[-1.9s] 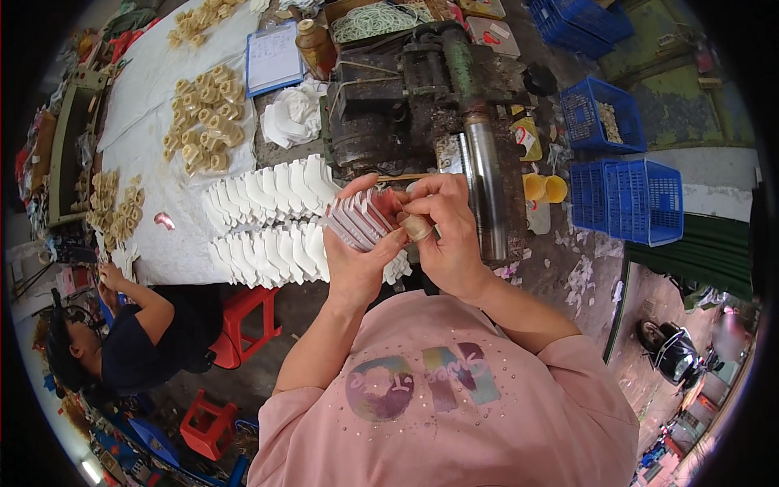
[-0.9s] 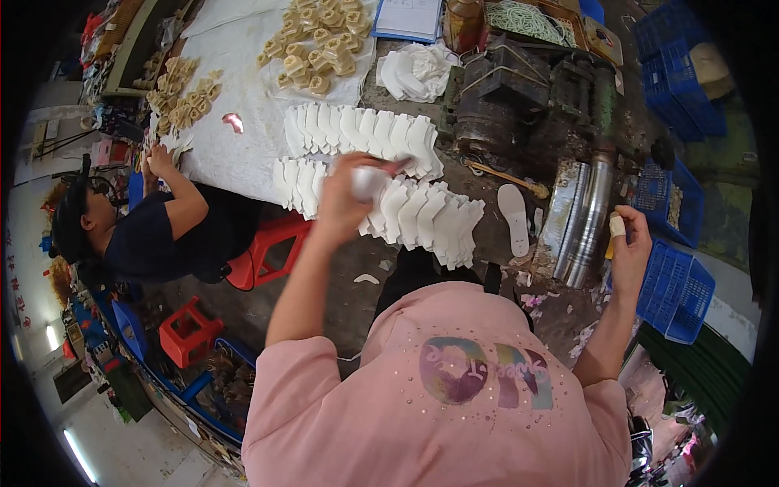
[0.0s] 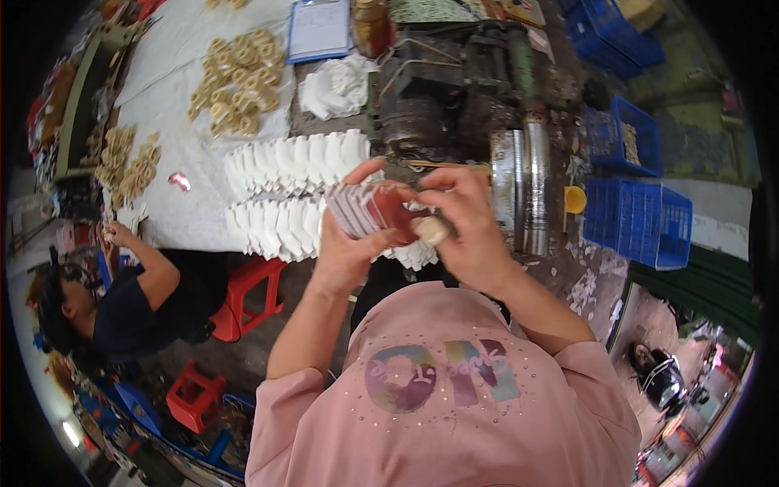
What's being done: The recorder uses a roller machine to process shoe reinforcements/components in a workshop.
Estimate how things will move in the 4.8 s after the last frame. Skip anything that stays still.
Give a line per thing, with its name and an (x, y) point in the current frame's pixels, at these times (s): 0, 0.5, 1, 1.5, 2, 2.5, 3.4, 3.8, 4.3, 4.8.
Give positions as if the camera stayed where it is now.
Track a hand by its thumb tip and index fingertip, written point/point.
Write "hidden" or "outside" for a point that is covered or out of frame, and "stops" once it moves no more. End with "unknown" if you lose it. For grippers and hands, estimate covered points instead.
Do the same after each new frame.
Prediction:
stack of pink-and-white shoe pieces: (368, 212) (399, 183) (500, 215) (253, 235) (270, 213) (420, 198) (443, 194) (450, 194) (488, 213) (323, 198)
shiny pink shoe piece: hidden (520, 177) (511, 190) hidden hidden hidden hidden hidden hidden hidden
shiny pink shoe piece: hidden hidden hidden hidden hidden hidden hidden hidden (549, 195) (356, 178)
left hand: (400, 234)/(377, 162) (425, 189)/(408, 158) (489, 238)/(503, 190) (250, 245)/(250, 220) (290, 227)/(278, 189) (460, 219)/(433, 159) (486, 211)/(456, 155) (486, 212)/(461, 165) (475, 227)/(498, 180) (330, 215)/(332, 181)
right hand: (423, 221)/(421, 201) (531, 199)/(533, 193) (552, 186)/(553, 178) (576, 170)/(572, 156) (539, 180)/(535, 168) (455, 204)/(465, 200) (476, 203)/(480, 187) (486, 206)/(492, 202) (563, 197)/(560, 192) (571, 173)/(567, 162)

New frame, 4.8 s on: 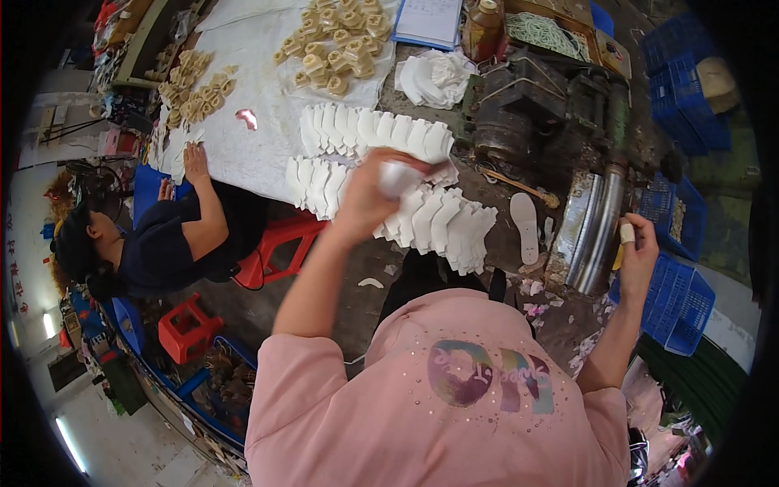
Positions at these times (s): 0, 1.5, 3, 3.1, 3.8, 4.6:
stack of pink-and-white shoe pieces: (398, 178) (541, 240) (378, 184) (401, 184) (523, 207) (532, 213)
left hand: (399, 197)/(412, 164) (528, 256)/(556, 216) (381, 199)/(383, 166) (411, 207)/(414, 167) (546, 243)/(540, 195) (556, 249)/(554, 199)
right hand: (626, 226)/(625, 215) (624, 249)/(622, 244) (549, 232)/(553, 213) (527, 230)/(532, 210) (539, 230)/(548, 229) (546, 226)/(553, 219)

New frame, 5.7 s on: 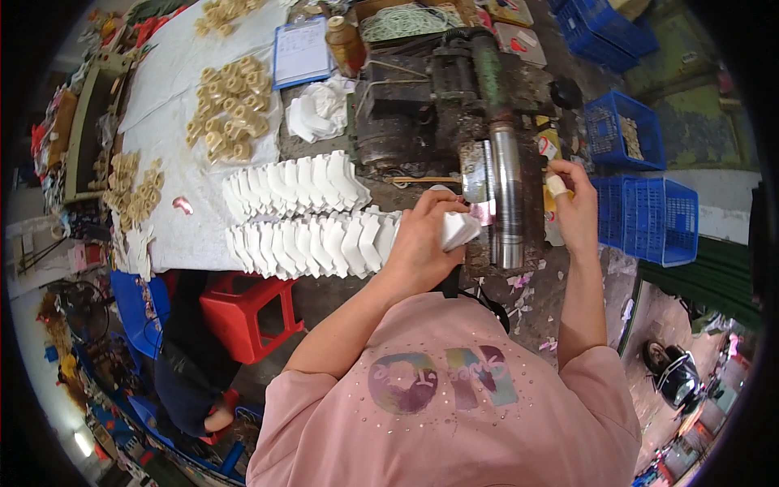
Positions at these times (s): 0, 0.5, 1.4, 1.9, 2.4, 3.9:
stack of pink-and-white shoe pieces: (458, 229) (334, 191) (396, 209) (474, 231) (294, 176) (475, 235)
shiny pink shoe piece: (482, 212) (327, 178) hidden hidden hidden hidden
shiny pink shoe piece: hidden hidden hidden (521, 208) (301, 147) hidden
left hand: (453, 249)/(463, 209) (325, 204)/(332, 179) (431, 224)/(409, 177) (456, 246)/(474, 204) (299, 186)/(290, 160) (460, 247)/(476, 202)
right hand: (550, 183)/(549, 165) (547, 181)/(547, 168) (441, 216)/(447, 210) (528, 195)/(524, 191) (547, 186)/(545, 176) (533, 202)/(527, 194)

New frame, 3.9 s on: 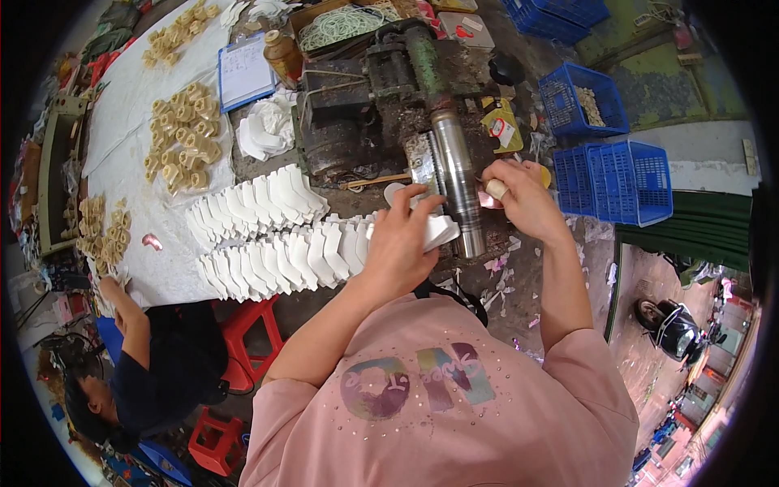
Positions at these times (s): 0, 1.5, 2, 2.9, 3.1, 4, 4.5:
stack of pink-and-white shoe pieces: (439, 231) (342, 220) (357, 214) (424, 229) (438, 226) (276, 207) (334, 221)
left hand: (427, 246)/(436, 198) (385, 235)/(363, 185) (399, 223)/(373, 177) (412, 245)/(424, 199) (427, 246)/(435, 198) (296, 227)/(285, 195) (372, 240)/(353, 174)
right hand: (497, 189)/(489, 182) (380, 224)/(374, 207) (393, 217)/(390, 197) (492, 180)/(492, 176) (499, 167)/(496, 157) (485, 176)/(484, 163) (375, 223)/(373, 201)

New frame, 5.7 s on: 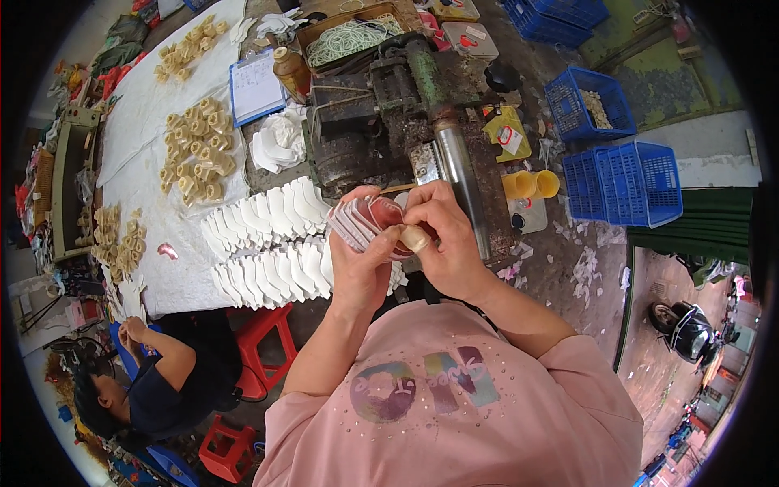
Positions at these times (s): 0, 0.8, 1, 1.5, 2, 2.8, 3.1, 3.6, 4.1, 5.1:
stack of pink-and-white shoe pieces: (364, 223) (384, 229) (254, 211) (264, 222) (336, 211) (331, 217) (260, 236) (301, 226) (352, 227) (351, 208)
shiny pink shoe piece: hidden (422, 214) (259, 187) hidden hidden hidden hidden hidden hidden hidden
shiny pink shoe piece: hidden hidden hidden hidden (401, 211) (373, 205) hidden hidden hidden hidden
left hand: (395, 233)/(372, 190) (396, 249)/(390, 210) (262, 222)/(250, 189) (278, 243)/(272, 218) (369, 215)/(348, 185) (340, 232)/(327, 198) (254, 246)/(253, 224) (319, 240)/(315, 203) (389, 237)/(372, 199) (391, 220)/(375, 183)
right hand: (403, 229)/(408, 220) (504, 172)/(502, 163) (503, 175)/(499, 164) (487, 177)/(484, 160) (410, 216)/(411, 206) (505, 180)/(501, 171) (505, 177)/(499, 162) (388, 223)/(380, 206) (386, 229)/(387, 219) (409, 219)/(418, 212)

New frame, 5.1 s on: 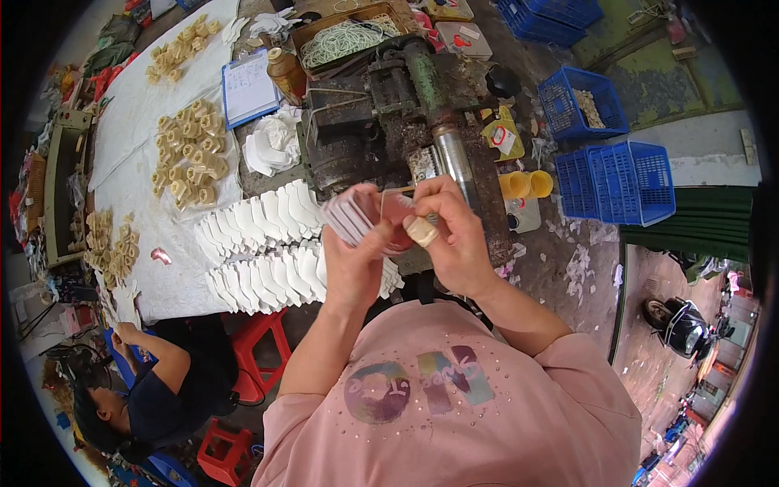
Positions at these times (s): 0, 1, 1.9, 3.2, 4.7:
stack of pink-and-white shoe pieces: (351, 215) (365, 211) (374, 221) (435, 251) (332, 218)
shiny pink shoe piece: (398, 214) hidden hidden (485, 211) hidden
left hand: (391, 228)/(374, 190) (384, 222)/(379, 181) (391, 233)/(387, 191) (423, 268)/(434, 215) (361, 227)/(347, 192)
right hand: (409, 226)/(418, 220) (411, 227)/(405, 200) (421, 235)/(408, 227) (496, 202)/(484, 183) (391, 215)/(394, 206)

